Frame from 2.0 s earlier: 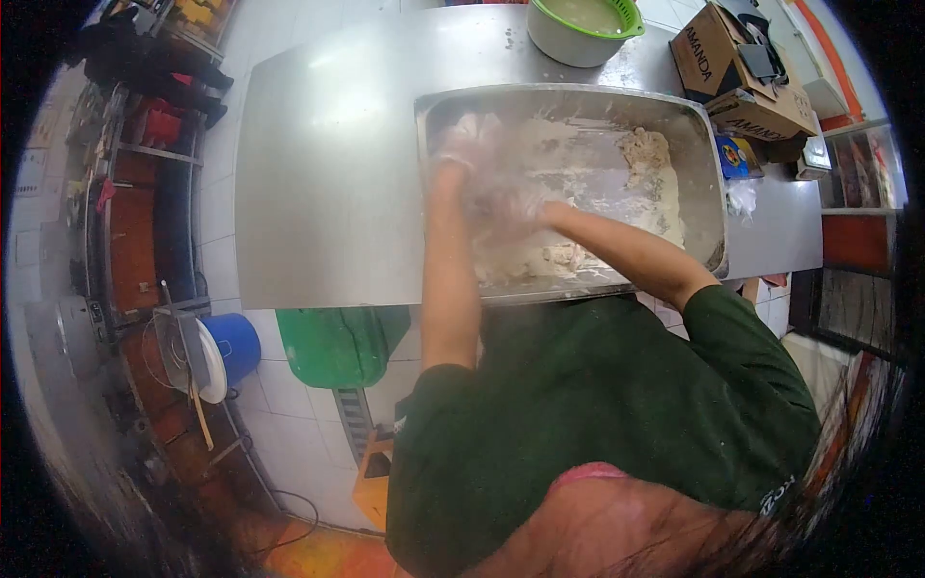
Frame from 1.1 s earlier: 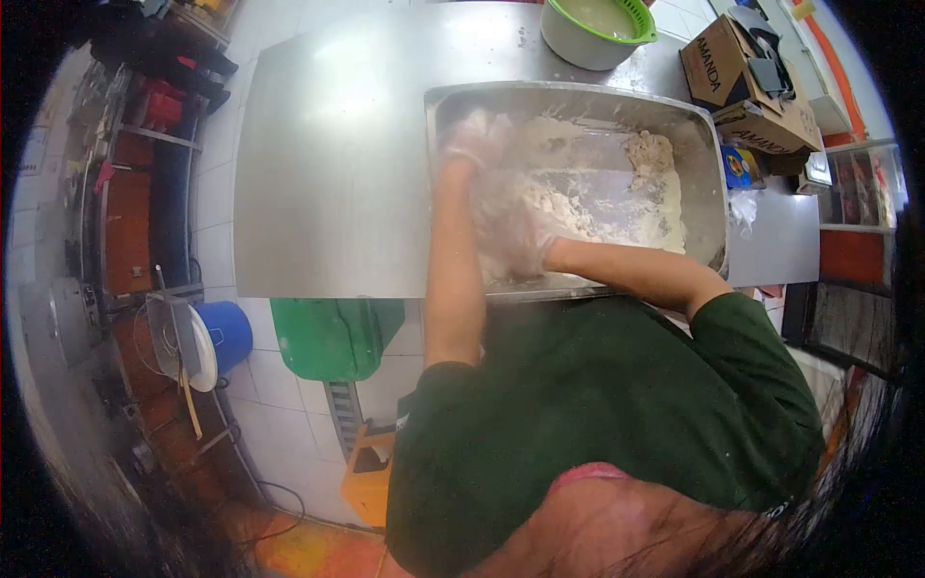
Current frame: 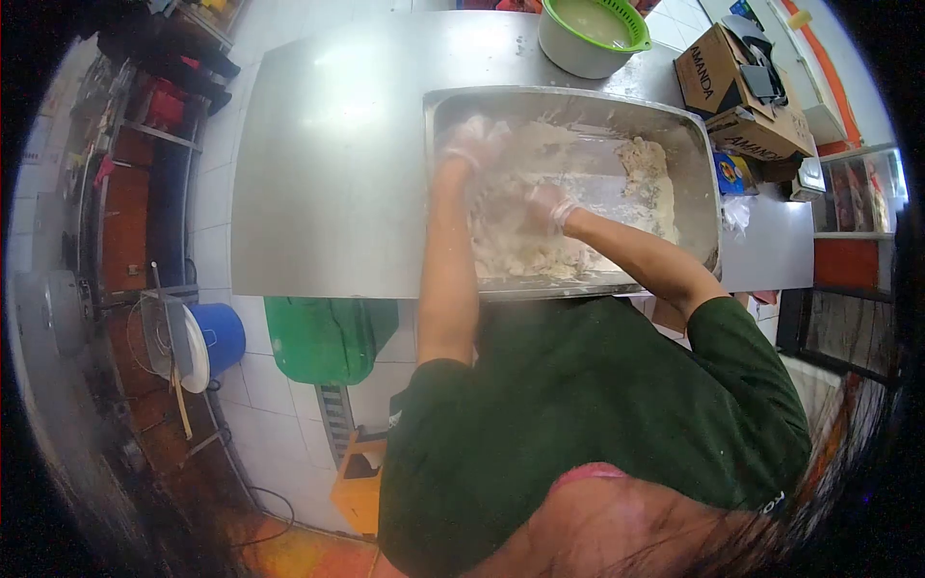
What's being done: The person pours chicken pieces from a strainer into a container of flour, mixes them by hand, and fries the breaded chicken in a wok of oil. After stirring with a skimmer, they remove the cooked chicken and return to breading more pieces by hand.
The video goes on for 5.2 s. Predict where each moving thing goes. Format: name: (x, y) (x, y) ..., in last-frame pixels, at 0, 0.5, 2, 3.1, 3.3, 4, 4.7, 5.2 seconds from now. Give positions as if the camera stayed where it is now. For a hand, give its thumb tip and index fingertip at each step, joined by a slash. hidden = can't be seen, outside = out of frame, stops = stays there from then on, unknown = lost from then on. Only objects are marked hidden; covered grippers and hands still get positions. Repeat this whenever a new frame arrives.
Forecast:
right hand: (521, 230)/(503, 198) (490, 228)/(481, 206) (510, 210)/(496, 198) (619, 194)/(618, 171) (532, 207)/(535, 171) (525, 261)/(494, 215) (538, 211)/(516, 186) (497, 255)/(464, 215)

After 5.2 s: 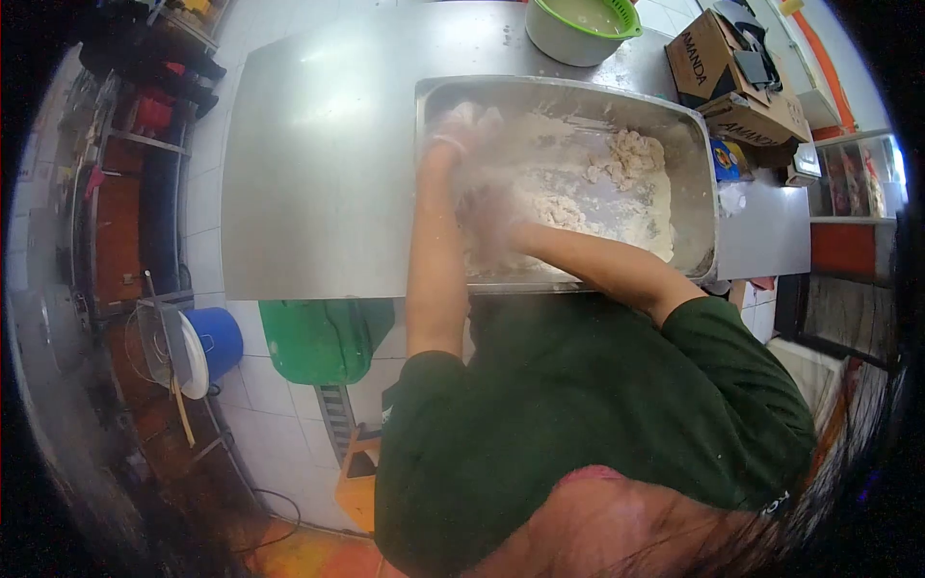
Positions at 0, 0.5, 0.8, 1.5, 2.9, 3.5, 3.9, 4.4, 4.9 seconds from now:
right hand: (490, 251)/(454, 211) (507, 201)/(510, 192) (533, 242)/(522, 200) (528, 196)/(513, 170) (509, 208)/(509, 188) (544, 184)/(540, 175) (614, 170)/(614, 148) (496, 260)/(491, 212) (534, 216)/(542, 204)

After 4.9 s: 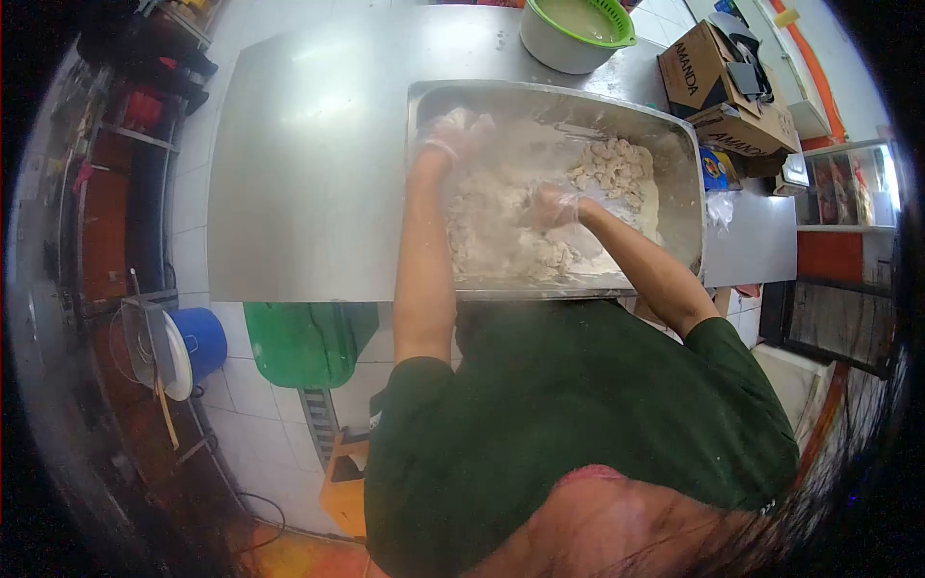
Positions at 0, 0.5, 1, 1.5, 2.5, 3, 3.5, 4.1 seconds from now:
right hand: (523, 222)/(531, 210) (518, 243)/(498, 220) (550, 202)/(548, 188) (532, 237)/(523, 207) (450, 244)/(446, 211) (476, 259)/(447, 231) (505, 195)/(501, 184) (510, 229)/(491, 216)

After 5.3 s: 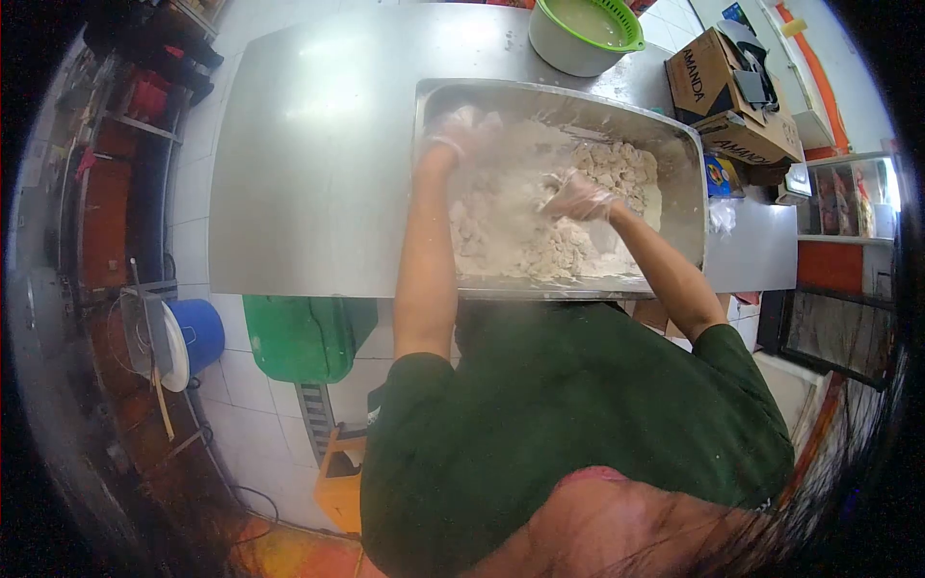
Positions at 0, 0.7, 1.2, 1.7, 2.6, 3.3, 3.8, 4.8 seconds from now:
heap of flour-coated chicken pieces: (520, 224) (510, 231) (501, 231) (518, 224) (525, 220) (522, 231) (498, 221) (492, 227)
right hand: (541, 211)/(537, 184) (538, 216)/(545, 189) (492, 264)/(481, 224) (519, 210)/(530, 195) (523, 186)/(518, 176) (574, 259)/(580, 230) (493, 199)/(493, 184) (497, 252)/(490, 214)

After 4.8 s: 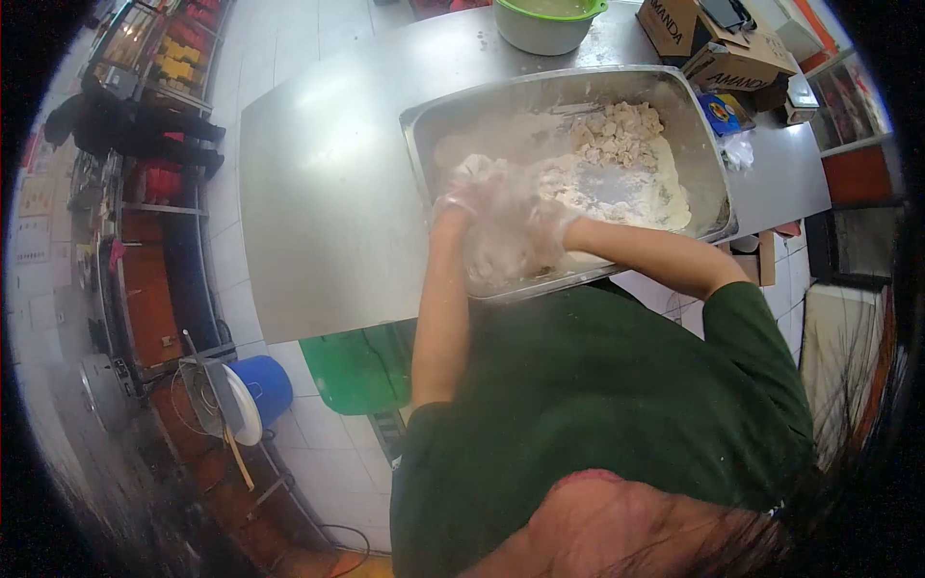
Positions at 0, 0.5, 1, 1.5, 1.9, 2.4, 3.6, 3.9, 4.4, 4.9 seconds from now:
heap of flour-coated chicken pieces: (512, 224) (523, 217) (514, 232) (521, 223) (529, 218) (534, 217) (524, 228) (526, 223) (526, 226) (518, 230)
left hand: (496, 174)/(486, 176) (500, 154)/(491, 164) (476, 135)/(474, 147) stops
right hand: (521, 247)/(506, 212) (549, 203)/(536, 185) (509, 266)/(484, 232) (503, 257)/(490, 252) (521, 203)/(509, 192) (554, 177)/(541, 163) (536, 212)/(515, 191) (555, 205)/(534, 184) (552, 183)/(540, 160) (506, 263)/(486, 234)

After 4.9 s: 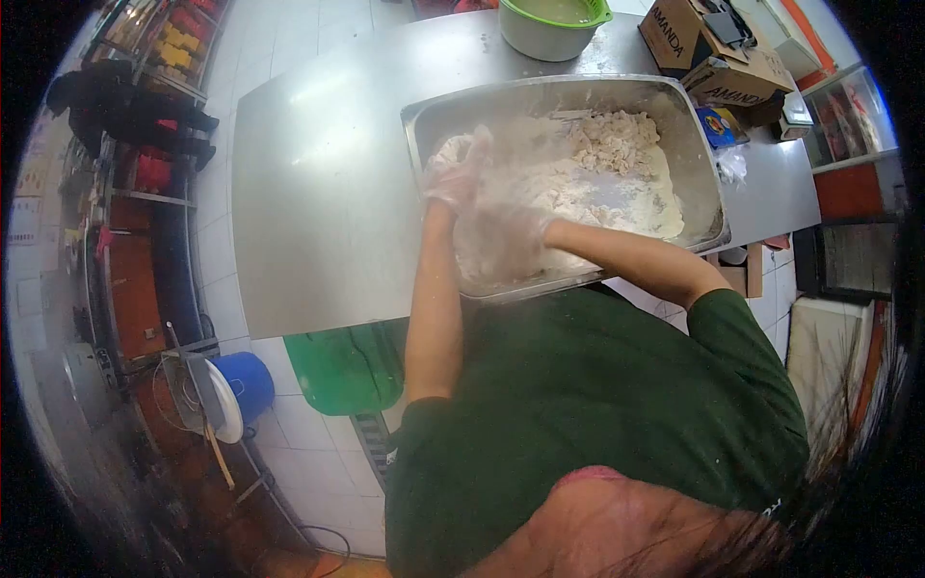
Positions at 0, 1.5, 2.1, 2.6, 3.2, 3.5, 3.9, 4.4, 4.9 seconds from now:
left hand: (485, 138)/(479, 153) (485, 136)/(482, 149) (486, 135)/(481, 153) (488, 137)/(482, 153) (474, 129)/(476, 143) (455, 121)/(467, 132) (472, 123)/(475, 139) stops
right hand: (501, 264)/(482, 234) (532, 183)/(528, 169) (533, 209)/(509, 214) (553, 177)/(549, 169) (534, 186)/(531, 157) (453, 206)/(451, 193) (540, 243)/(511, 215) (500, 242)/(474, 225) (513, 207)/(498, 199)

